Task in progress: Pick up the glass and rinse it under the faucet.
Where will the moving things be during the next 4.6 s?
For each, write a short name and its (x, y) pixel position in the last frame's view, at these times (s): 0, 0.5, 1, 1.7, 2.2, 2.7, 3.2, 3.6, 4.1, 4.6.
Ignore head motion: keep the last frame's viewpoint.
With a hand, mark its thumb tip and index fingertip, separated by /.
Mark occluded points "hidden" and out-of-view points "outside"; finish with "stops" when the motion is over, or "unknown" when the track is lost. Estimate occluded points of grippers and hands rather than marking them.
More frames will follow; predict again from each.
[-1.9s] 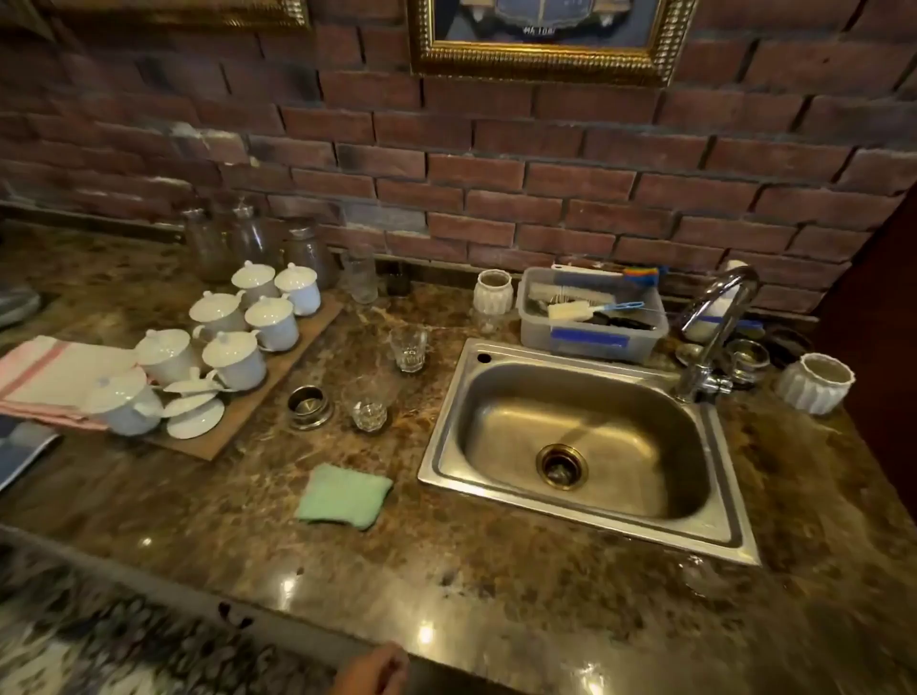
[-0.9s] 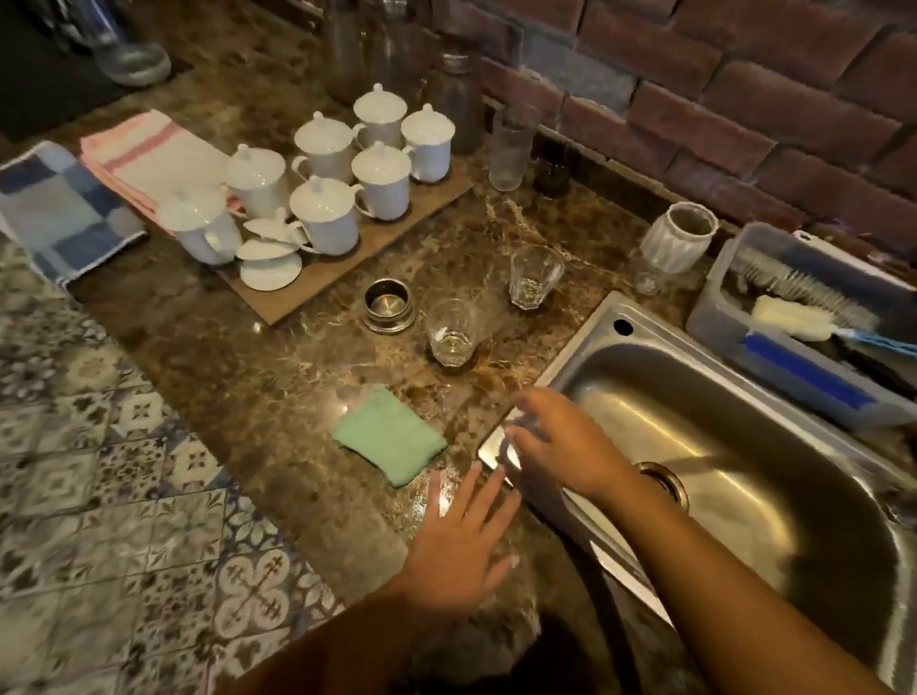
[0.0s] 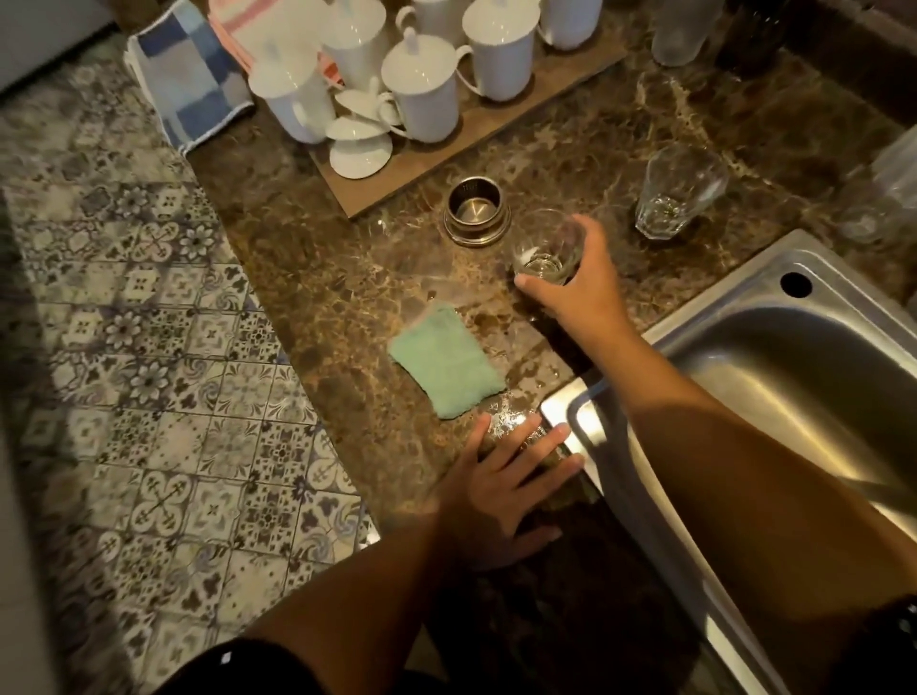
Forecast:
clear faceted drinking glass: (546, 251) (621, 330) (892, 648) outside outside outside outside outside outside outside
left hand: (558, 525)/(569, 453) (559, 521)/(575, 450) (630, 557)/(647, 460) outside outside outside outside outside outside outside
right hand: (515, 279)/(566, 220) (571, 369)/(647, 296) (789, 658)/outside outside outside outside outside outside outside outside

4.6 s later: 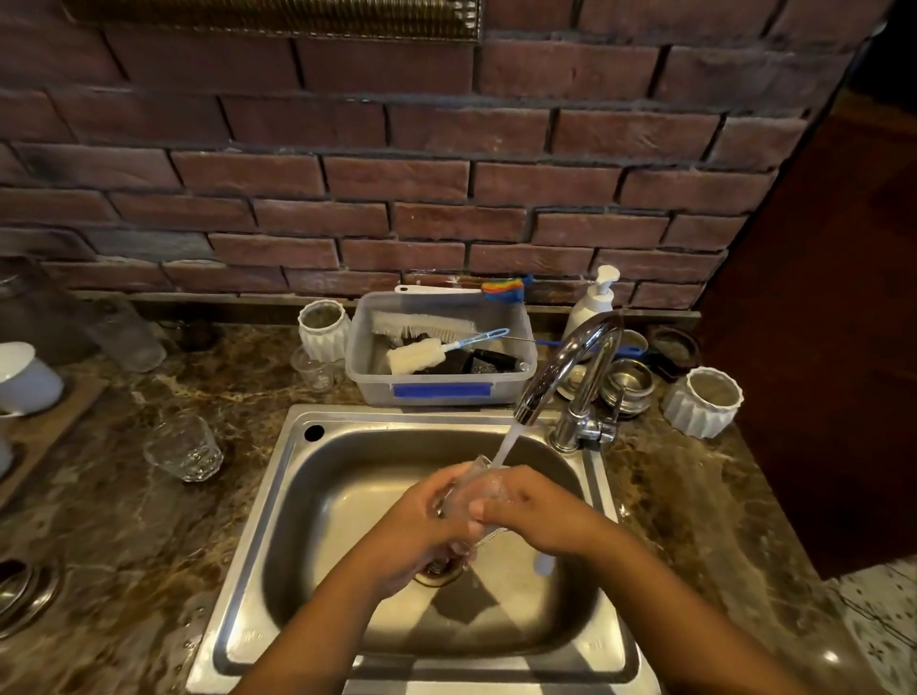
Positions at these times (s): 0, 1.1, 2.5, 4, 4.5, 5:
clear faceted drinking glass: (473, 496) (477, 493) (478, 482) (475, 476) stops
left hand: (487, 527)/(484, 470) (470, 469)/(490, 485) (446, 463)/(465, 473) (460, 452)/(478, 468) (458, 452)/(472, 455) (456, 448)/(476, 456)
right hand: (464, 504)/(454, 508) (460, 527)/(449, 521) (466, 484)/(450, 482) (459, 491)/(445, 501) (464, 474)/(448, 487) (466, 462)/(449, 482)

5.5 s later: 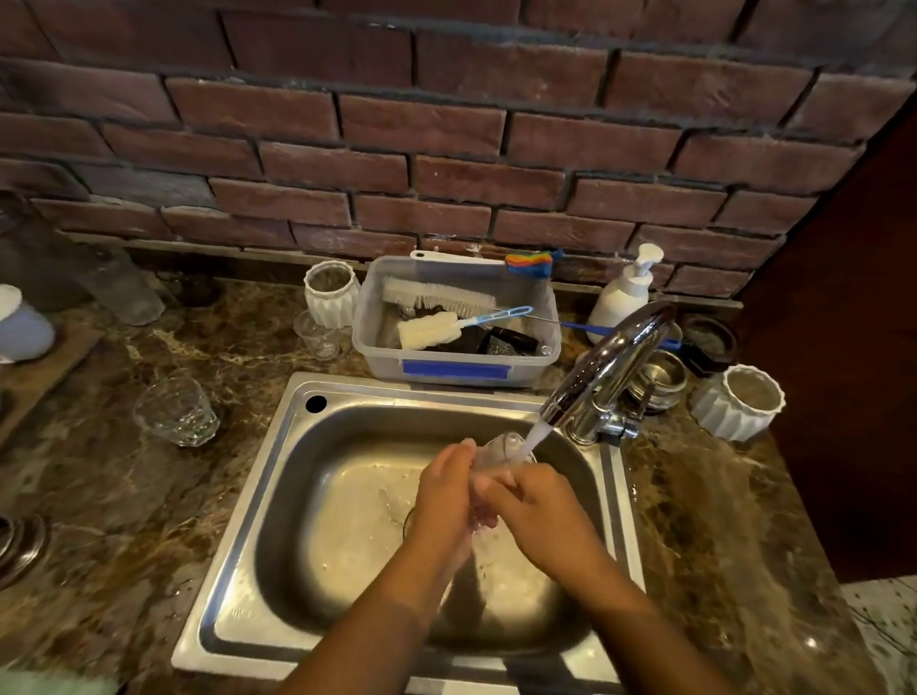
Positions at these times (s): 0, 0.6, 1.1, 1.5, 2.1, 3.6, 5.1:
left hand: (470, 444)/(489, 450) (479, 434)/(497, 445) (478, 438)/(497, 457) (480, 438)/(493, 460) (482, 433)/(496, 450) (487, 454)/(500, 477) (487, 455)/(504, 461)
right hand: (480, 473)/(467, 497) (488, 463)/(474, 474) (480, 485)/(466, 491) (484, 479)/(463, 489) (487, 472)/(468, 483) (482, 501)/(476, 522) (488, 463)/(481, 486)

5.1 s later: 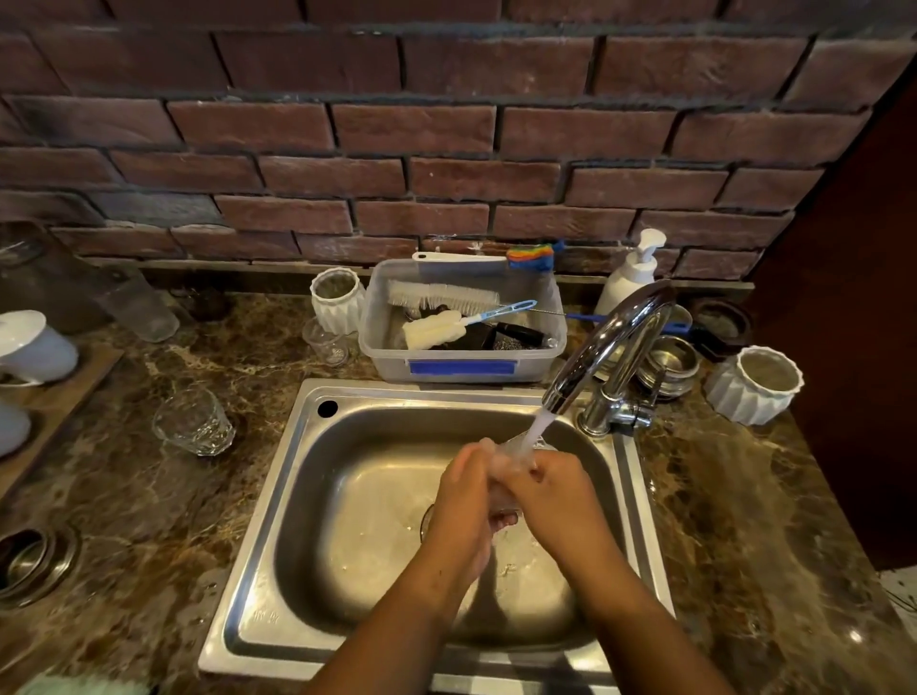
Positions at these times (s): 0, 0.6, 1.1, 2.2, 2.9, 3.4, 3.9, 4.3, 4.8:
clear faceted drinking glass: (513, 473) (509, 494) (500, 485) (508, 494) (508, 493) (515, 495) (503, 500) (490, 481) (496, 480)
left hand: (495, 449)/(513, 455) (505, 443)/(558, 484) (486, 446)/(527, 470) (497, 450)/(535, 488) (497, 458)/(546, 488) (511, 454)/(544, 476) (491, 456)/(530, 483) (474, 453)/(516, 469) (485, 448)/(519, 465)
right hand: (495, 456)/(489, 480) (502, 438)/(512, 462) (478, 457)/(497, 440) (501, 423)/(500, 435) (504, 415)/(510, 448) (527, 420)/(514, 443) (485, 433)/(494, 458) (476, 461)/(489, 455) (466, 456)/(482, 443)

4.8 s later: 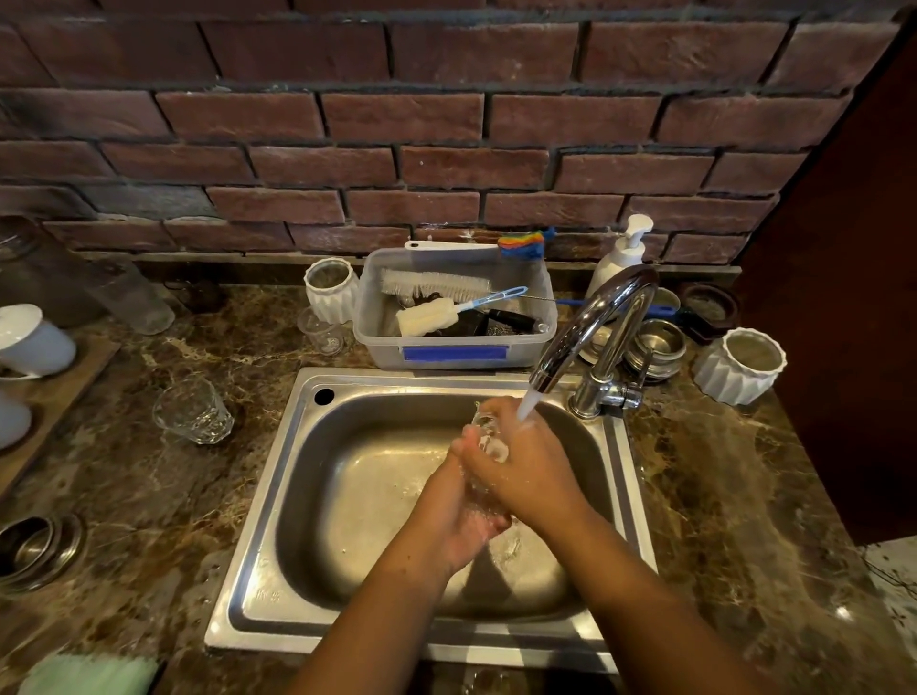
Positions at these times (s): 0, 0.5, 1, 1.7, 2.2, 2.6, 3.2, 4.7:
clear faceted drinking glass: (487, 459) (481, 457) (490, 462) (501, 476) (500, 466) (492, 475) (506, 445) (505, 459)
left hand: (477, 428)/(510, 445) (470, 432)/(507, 447) (481, 423)/(513, 439) (491, 431)/(527, 462) (486, 430)/(537, 463) (503, 451)/(489, 437) (468, 420)/(491, 408) (475, 414)/(491, 406)
right hand: (458, 436)/(474, 424) (473, 429)/(484, 428) (467, 432)/(482, 428) (488, 406)/(495, 435) (503, 388)/(503, 418) (527, 427)/(486, 443) (474, 478)/(507, 409) (480, 495)/(496, 426)

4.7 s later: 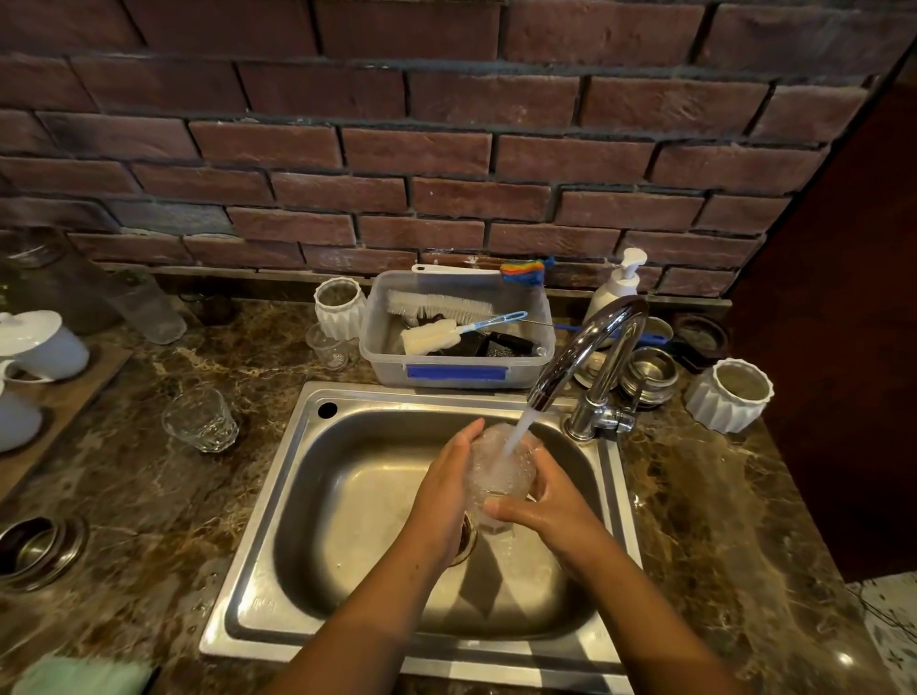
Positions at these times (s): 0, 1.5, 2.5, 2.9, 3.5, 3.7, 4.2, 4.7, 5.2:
clear faceted drinking glass: (502, 474) (471, 611) (483, 569) (532, 604) (632, 607) (668, 597) (701, 497) (686, 460) (690, 470)
left hand: (475, 430)/(490, 423) (438, 542)/(486, 565) (452, 550)/(488, 559) (506, 590)/(524, 591) (579, 666)/(566, 610) outside/(546, 623) outside/(539, 633) outside/(532, 653) outside/(536, 645)
right hand: (477, 507)/(494, 443) (472, 557)/(455, 581) (465, 590)/(480, 503) (543, 641)/(502, 544) (628, 642)/(593, 543) (664, 624)/(636, 531) (698, 526)/(689, 451) (681, 489)/(672, 420) (683, 521)/(681, 447)

